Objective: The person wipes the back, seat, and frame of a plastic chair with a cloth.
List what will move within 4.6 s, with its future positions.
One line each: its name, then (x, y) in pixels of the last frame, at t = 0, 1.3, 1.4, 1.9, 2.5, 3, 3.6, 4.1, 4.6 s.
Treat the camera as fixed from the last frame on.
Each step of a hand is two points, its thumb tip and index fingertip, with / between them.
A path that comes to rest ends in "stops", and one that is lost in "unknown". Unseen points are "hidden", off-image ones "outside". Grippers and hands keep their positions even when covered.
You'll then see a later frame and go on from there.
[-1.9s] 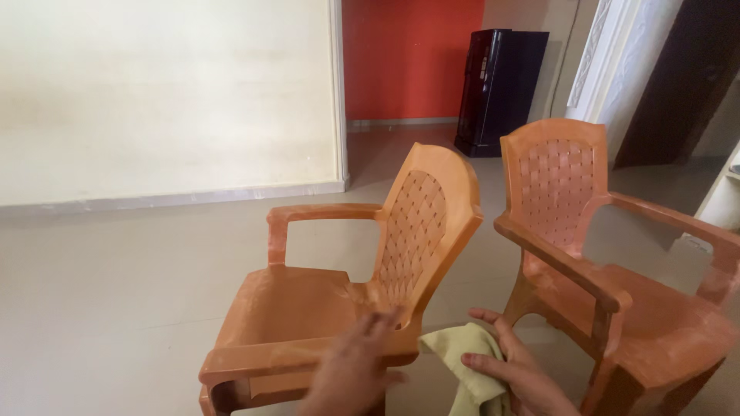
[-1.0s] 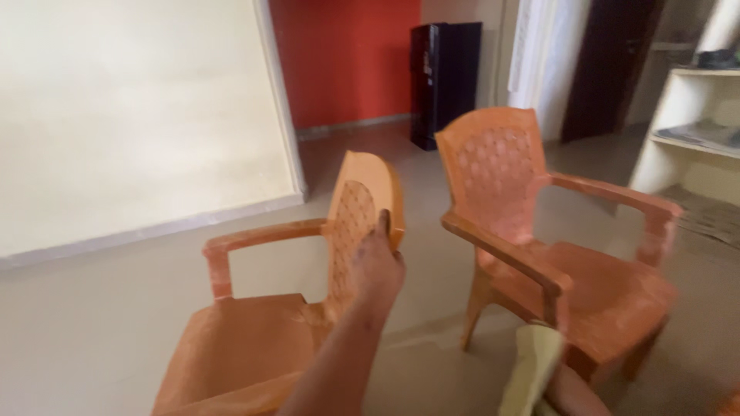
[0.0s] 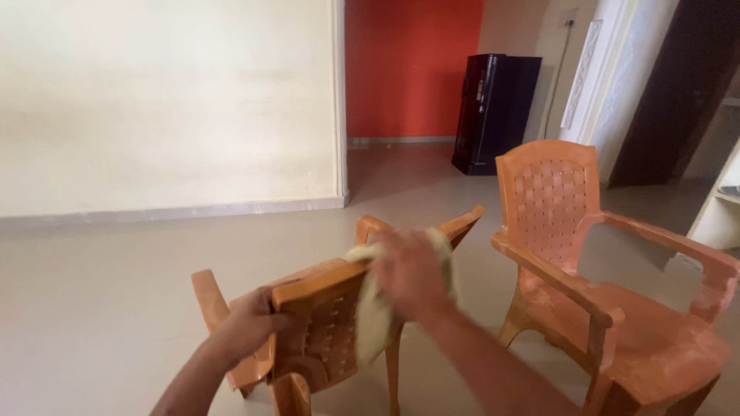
orange plastic armchair: (330, 329) (340, 312) (335, 311) (320, 313) (371, 315) (343, 344) (347, 306) (349, 304) (354, 308)
pale green cloth: (387, 289) (452, 245) (447, 238) (404, 265) (322, 273) (374, 266) (437, 236) (439, 234) (442, 240)
left hand: (291, 322)/(301, 298) (280, 227)/(281, 255) (278, 227)/(284, 250) (251, 228)/(249, 232) (192, 247)/(241, 237) (283, 213)/(264, 200) (345, 228)/(321, 241) (347, 239)/(323, 247) (354, 241)/(330, 250)
right hand: (379, 262)/(377, 242) (463, 204)/(462, 201) (462, 199)/(463, 195) (332, 225)/(349, 224) (236, 272)/(224, 260) (293, 268)/(284, 248) (449, 211)/(431, 205) (430, 235)/(457, 217) (463, 223)/(454, 218)

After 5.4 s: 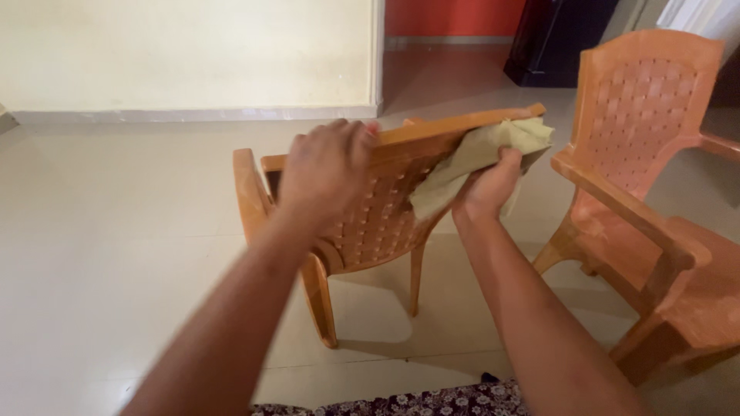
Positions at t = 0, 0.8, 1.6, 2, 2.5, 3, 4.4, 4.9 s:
orange plastic armchair: (376, 220) (363, 250) (396, 206) (357, 238) (370, 208) (374, 217) (377, 186) (379, 202)
pale green cloth: (480, 156) (401, 169) (341, 201) (374, 187) (512, 156) (498, 158) (536, 62) (508, 72)
left hand: (381, 129)/(355, 129) (366, 112)/(358, 121) (364, 119)/(355, 133) (360, 117)/(357, 123) (361, 121)/(357, 130) (360, 118)/(351, 128) (335, 6)/(309, 13) (271, 23)/(261, 15)
right hand: (506, 147)/(495, 124) (415, 138)/(422, 121) (297, 207)/(302, 180) (348, 187)/(356, 156) (475, 145)/(484, 128) (483, 132)/(473, 147) (476, 74)/(464, 85) (467, 86)/(512, 31)

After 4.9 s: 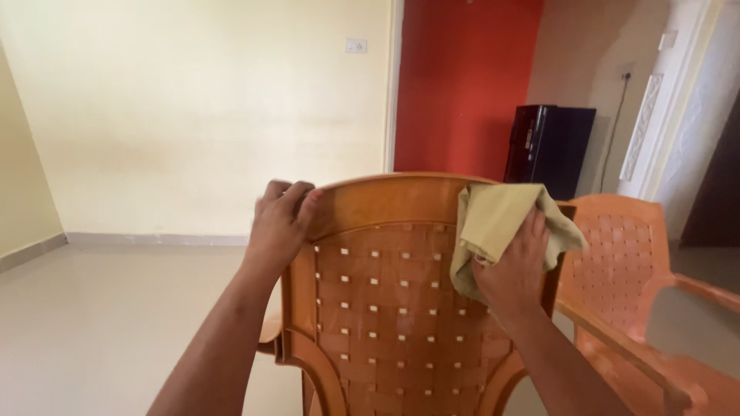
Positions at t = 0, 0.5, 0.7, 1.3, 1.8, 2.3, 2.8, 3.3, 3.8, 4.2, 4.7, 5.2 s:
orange plastic armchair: (405, 341) (404, 353) (394, 347) (405, 354) (401, 350) (411, 349) (399, 353) (409, 371) (408, 361) stops
pale green cloth: (509, 231) (435, 216) (433, 192) (440, 194) (434, 194) (436, 206) (427, 210) (357, 220) (449, 212) (524, 215) (545, 240) (535, 246)
left hand: (323, 197)/(315, 188) (264, 242)/(267, 238) (239, 249)/(245, 241) (320, 212)/(306, 203) (283, 196)/(289, 194) (306, 178)/(292, 173) (309, 169)/(305, 196) (305, 166)/(306, 177) (307, 169)/(307, 183) (304, 166)/(303, 189) stops
right hand: (476, 240)/(508, 202) (392, 229)/(395, 192) (409, 174)/(430, 138) (414, 174)/(422, 151) (403, 169)/(416, 162) (422, 159)/(442, 184) (390, 200)/(418, 164) (311, 254)/(302, 233) (416, 231)/(410, 182) (507, 217)/(514, 193) (536, 243)/(550, 211) (521, 243)/(538, 212)

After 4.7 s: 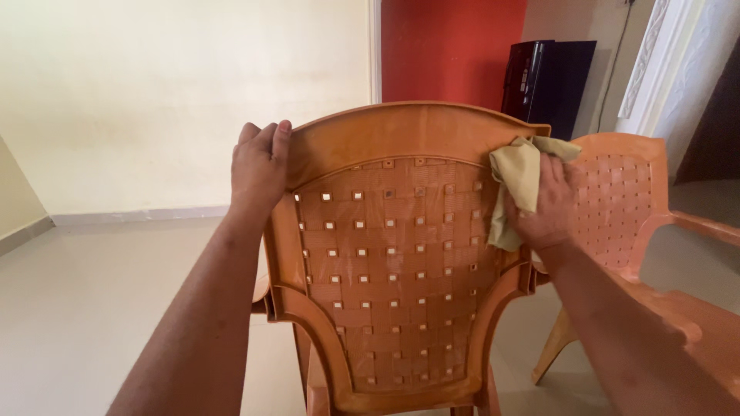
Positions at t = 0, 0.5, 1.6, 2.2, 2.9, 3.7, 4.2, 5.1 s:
orange plastic armchair: (399, 300) (398, 299) (393, 300) (399, 283) (382, 297) (402, 307) (411, 295) (418, 284)
pale green cloth: (520, 179) (513, 188) (506, 173) (352, 170) (332, 178) (319, 196) (321, 267) (319, 222)
left hand: (284, 124)/(283, 149) (284, 121)/(283, 144) (284, 127)/(286, 142) (230, 132)/(270, 131) (245, 152)/(259, 136) (251, 179)/(265, 177) (257, 182)/(277, 177) (252, 190)/(268, 183)
right hand: (512, 184)/(525, 151) (500, 186)/(515, 155) (474, 180)/(504, 146) (317, 184)/(327, 155) (297, 207)/(284, 195) (298, 222)/(287, 211) (306, 298)/(284, 273) (293, 256)/(286, 252)

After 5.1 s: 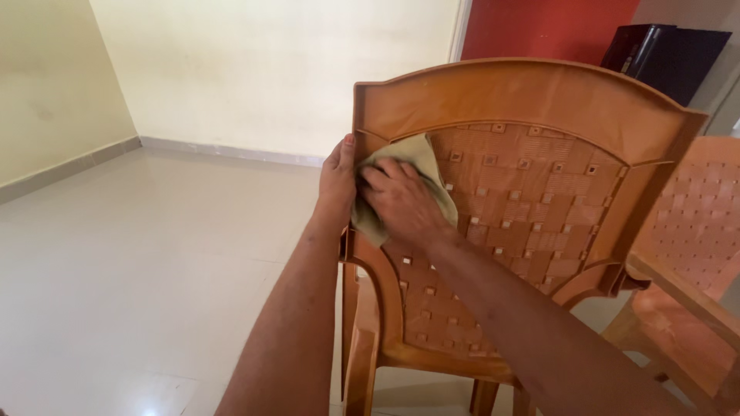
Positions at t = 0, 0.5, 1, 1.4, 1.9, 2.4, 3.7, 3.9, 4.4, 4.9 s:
orange plastic armchair: (491, 260) (477, 264) (471, 267) (460, 263) (458, 260) (458, 258) (458, 250) (459, 249) (462, 252) (460, 255)
pale green cloth: (405, 179) (400, 224) (425, 127) (523, 116) (642, 160) (622, 220) (611, 234) (616, 250) (612, 230) (630, 189)
left hand: (346, 136)/(358, 134) (347, 162)/(356, 166) (345, 166)/(356, 165) (341, 165)/(350, 169) (339, 165)/(345, 170) (337, 168)/(351, 171) (336, 170)/(341, 172) (337, 172)/(344, 176) (340, 179)/(340, 184) (338, 178)/(335, 187)
right hand: (374, 207)/(367, 203) (367, 246)/(357, 229) (407, 142)/(391, 121) (510, 133)/(491, 103) (628, 176)/(652, 139) (605, 240)/(616, 213) (605, 263)/(598, 238) (624, 272)/(628, 241) (612, 253)/(613, 217) (635, 211)/(644, 183)

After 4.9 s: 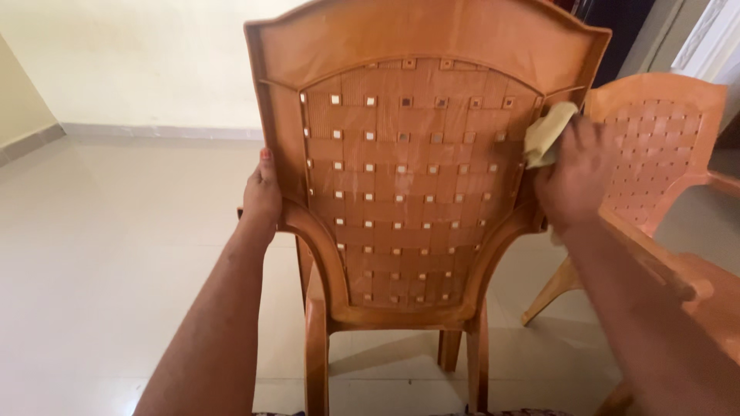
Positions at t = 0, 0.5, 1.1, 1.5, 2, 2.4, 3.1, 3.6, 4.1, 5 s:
pale green cloth: (549, 135) (551, 157) (537, 214) (528, 213) (548, 209) (509, 248) (513, 237) (485, 281) (547, 200) (521, 255)
left hand: (264, 150)/(268, 162) (264, 155)/(269, 166) (265, 156)/(273, 167) (267, 157)/(273, 170) (289, 176)/(284, 171) (320, 209)/(284, 189) stops
right hand: (555, 157)/(561, 127) (564, 183)/(556, 158) (532, 243)/(530, 210) (515, 234)/(518, 204) (527, 234)/(532, 207) (496, 270)/(501, 236) (504, 246)/(520, 231) (477, 287)/(478, 270) (534, 215)/(538, 203) (493, 263)/(496, 254)

